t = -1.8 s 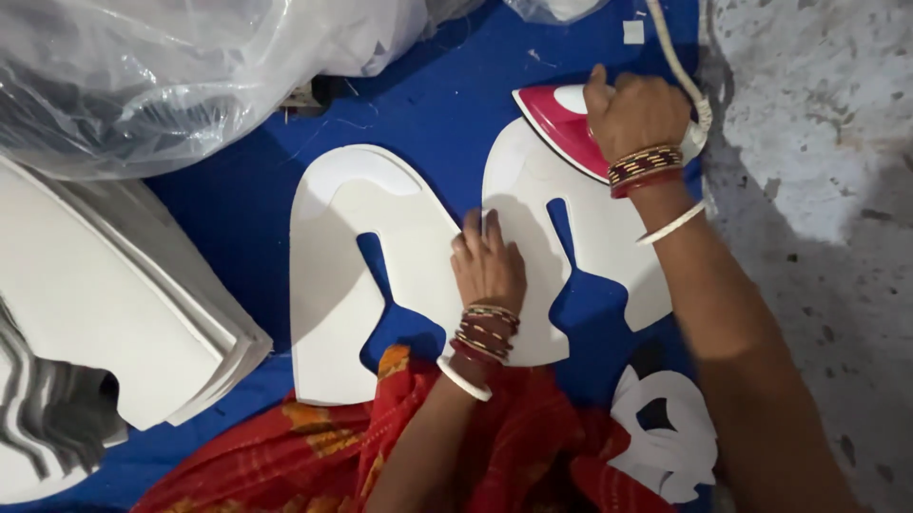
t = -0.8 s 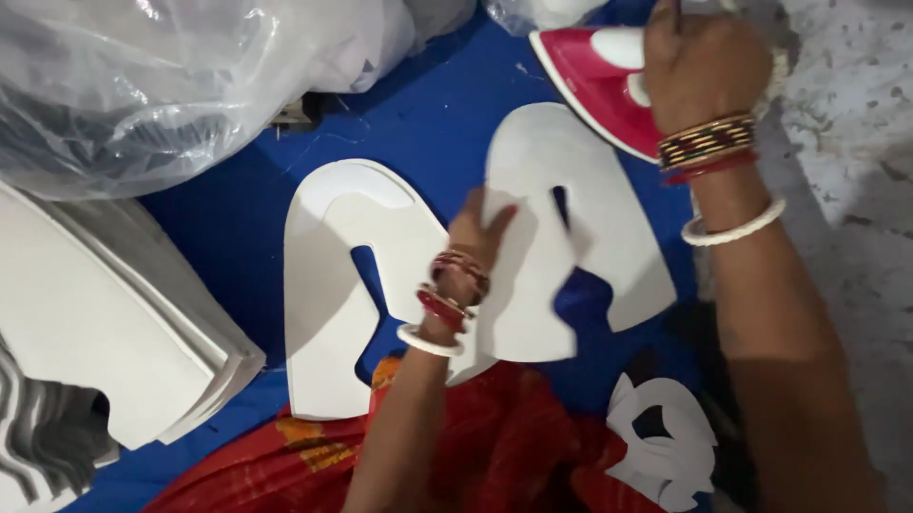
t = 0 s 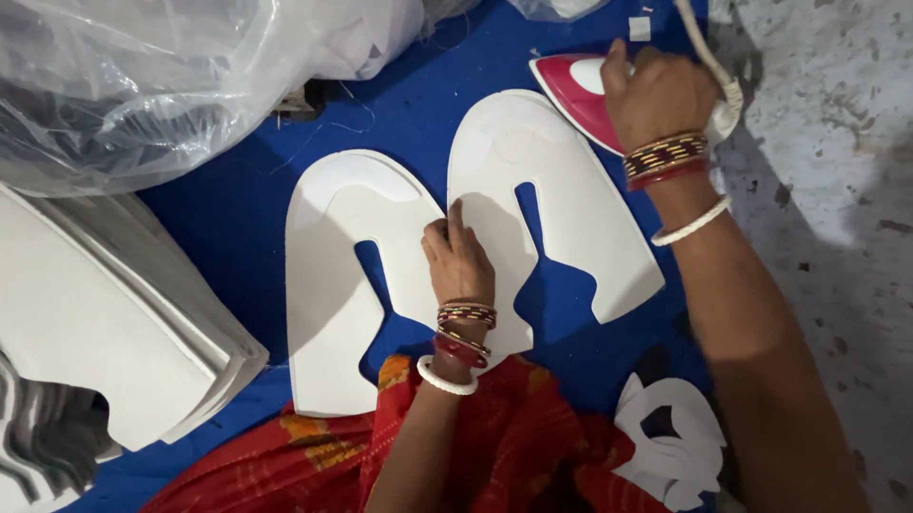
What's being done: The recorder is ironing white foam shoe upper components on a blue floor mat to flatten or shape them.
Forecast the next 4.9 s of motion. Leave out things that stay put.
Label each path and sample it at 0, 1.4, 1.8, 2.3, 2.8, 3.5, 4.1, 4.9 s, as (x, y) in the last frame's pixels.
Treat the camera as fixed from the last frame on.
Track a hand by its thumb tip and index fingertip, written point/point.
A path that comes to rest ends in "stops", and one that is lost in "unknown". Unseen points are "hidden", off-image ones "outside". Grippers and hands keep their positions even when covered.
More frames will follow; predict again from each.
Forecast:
pink and white electric iron: (613, 97) (530, 117) (365, 187) (364, 198) stops
white foam shoe upper: (524, 171) (517, 182) (517, 182) (601, 199) outside (83, 345) stops
left hand: (467, 232)/(454, 200) (487, 250)/(486, 216) (506, 279)/(493, 243) (621, 280)/(607, 241) outside outside outside outside
right hand: (620, 49)/(639, 75) (535, 63)/(551, 91) (328, 151)/(369, 169) (295, 355)/(289, 318) unknown

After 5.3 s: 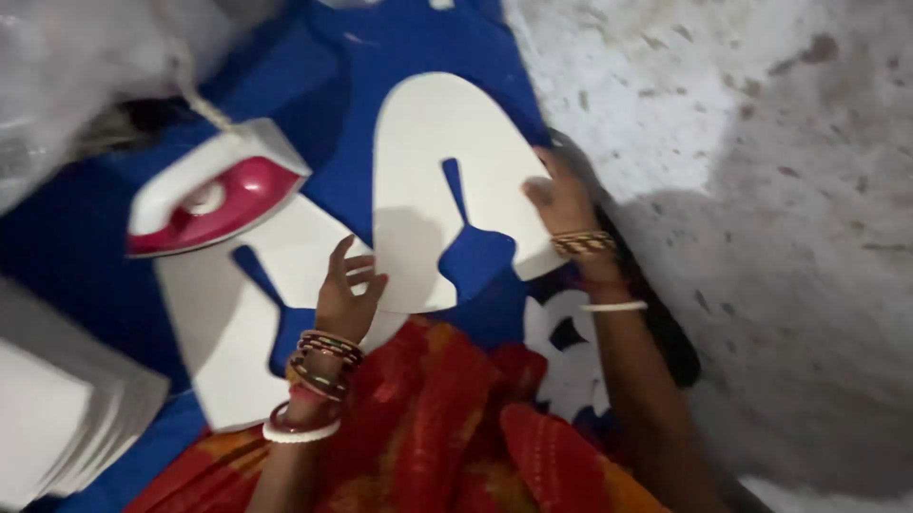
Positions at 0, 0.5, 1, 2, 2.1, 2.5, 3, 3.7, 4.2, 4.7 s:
pink and white electric iron: (217, 192) (217, 192) (217, 192) (217, 192) (217, 192) (217, 192) (217, 192) (222, 205) (214, 169) (223, 195)
white foam shoe upper: (448, 147) (447, 137) (437, 167) stops
thin white crescent toe patch: hidden (560, 311) (581, 315) (402, 112) (402, 108) (403, 106) (400, 103) (370, 112) stops
left hand: (383, 278)/(353, 238) (391, 271)/(378, 241) (395, 284)/(376, 267) (432, 213)/(392, 162) (432, 204)/(387, 155) (435, 201)/(388, 153) (431, 204)/(382, 158) (333, 356)/(266, 325) (337, 348)/(278, 320) (336, 350)/(275, 320)
right hand: (522, 183)/(540, 149) (523, 324)/(544, 302) (578, 327)/(578, 293) (437, 108)/(437, 98) (439, 104)/(439, 95) (437, 98)/(439, 89) (447, 93)/(436, 91) (171, 208)/(177, 167) (142, 206)/(185, 142) (148, 228)/(190, 175)

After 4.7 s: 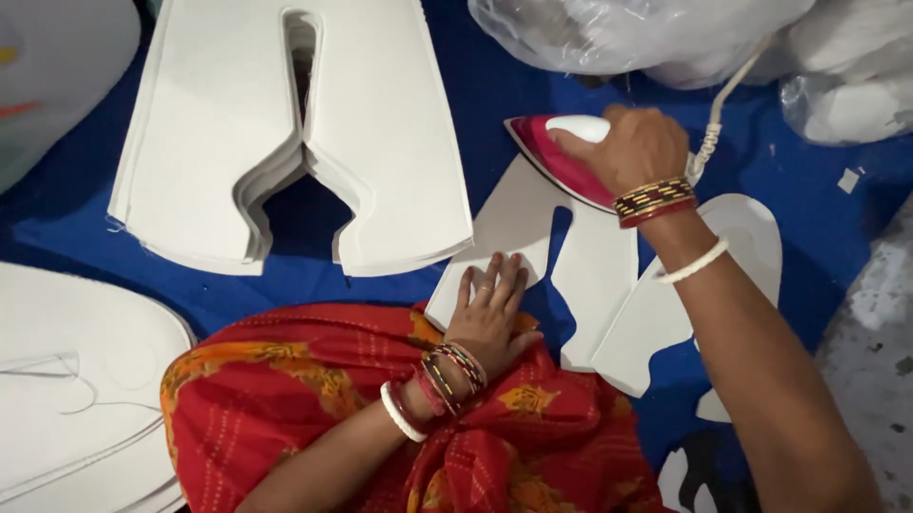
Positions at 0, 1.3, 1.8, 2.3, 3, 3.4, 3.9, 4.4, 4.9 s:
pink and white electric iron: (592, 160) (609, 171) (608, 167) (611, 168) (596, 157) (592, 164) (591, 165) (683, 132) (619, 160)
right hand: (552, 136)/(612, 133) (582, 144)/(635, 144) (584, 140)/(634, 140) (586, 136)/(637, 147) (566, 137)/(624, 130) (561, 151)/(614, 135) (560, 160)/(617, 142) (680, 116)/(712, 121) (585, 138)/(644, 143)

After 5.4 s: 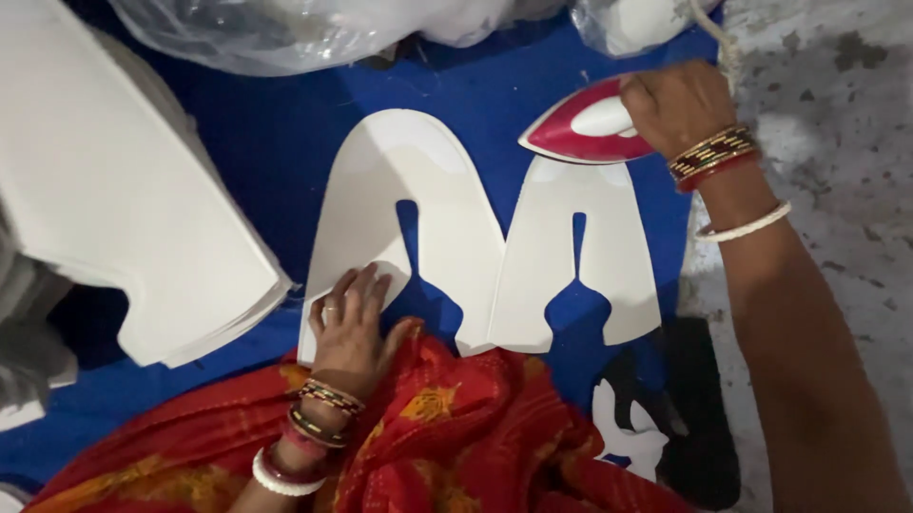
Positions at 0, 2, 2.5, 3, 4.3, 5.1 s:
pink and white electric iron: (613, 121) (589, 139) stops
white foam shoe upper: (405, 185) outside outside stops
white foam shoe upper: outside outside outside outside (412, 183) (417, 187)
left hand: (412, 324)/(385, 276) outside outside unknown

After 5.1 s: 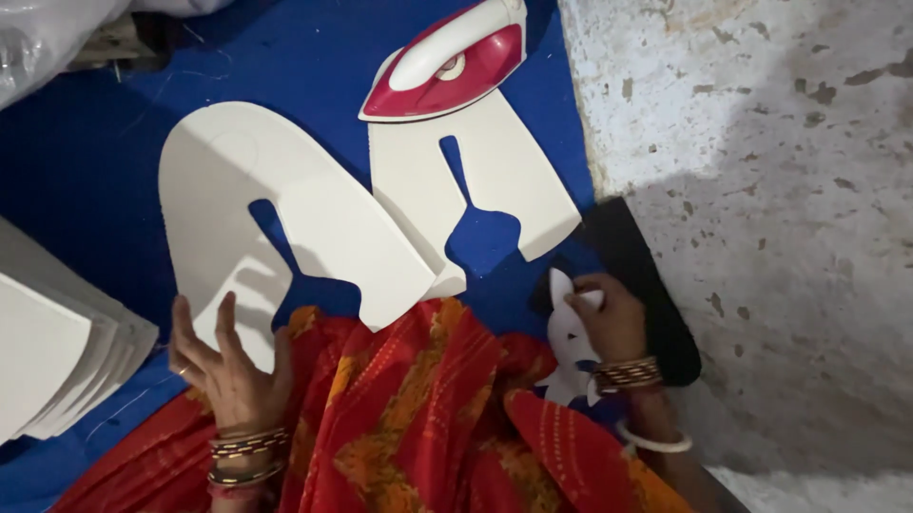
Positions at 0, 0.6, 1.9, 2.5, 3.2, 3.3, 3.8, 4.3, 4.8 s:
pink and white electric iron: (449, 64) (449, 64) (449, 64) (449, 64) (449, 64) (449, 64) (457, 74) (446, 88) (438, 91)
thin white crescent toe patch: (571, 306) (323, 290) (226, 267) (224, 141) (213, 135) (211, 135) (218, 133) stops
left hand: (279, 334)/(225, 293) (353, 324)/(351, 303) (272, 296)/(266, 285) (251, 230)/(195, 195) (247, 226)/(192, 195) (249, 226)/(195, 196) (251, 227)/(200, 196) (261, 227)/(209, 193) (427, 275)/(414, 228)
right hand: (570, 298)/(587, 274) (356, 360)/(334, 310) (297, 286)/(285, 262) (283, 141)/(278, 125) (273, 134)/(262, 119) (273, 135)/(260, 120) (423, 60)/(413, 43) (425, 41)/(449, 54) (424, 36)/(448, 52)

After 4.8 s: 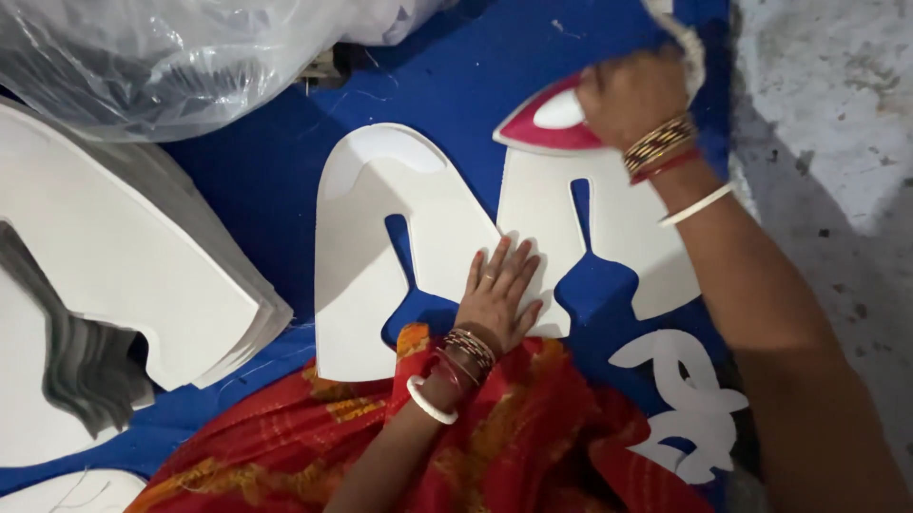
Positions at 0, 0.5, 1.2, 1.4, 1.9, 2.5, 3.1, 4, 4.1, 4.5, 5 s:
pink and white electric iron: (585, 114) (584, 114) (602, 99) (617, 101) (614, 99) (606, 107) (613, 93) (561, 144) (563, 134) (594, 116) (496, 142)
left hand: (538, 306)/(534, 255) (540, 306)/(537, 256) (542, 307)/(539, 256) (543, 307)/(542, 257) (542, 305)/(539, 255) (542, 300)/(540, 250) (542, 303)/(541, 252) (543, 300)/(540, 252) (544, 299)/(540, 250) (544, 299)/(540, 250) (504, 321)/(520, 295)
right hand: (594, 64)/(614, 81) (602, 68)/(614, 90) (626, 69)/(635, 76) (644, 50)/(652, 78) (641, 44)/(643, 72) (621, 58)/(634, 81) (631, 49)/(642, 66) (569, 106)/(591, 126) (576, 96)/(595, 104) (603, 75)/(617, 89) (499, 99)/(515, 116)

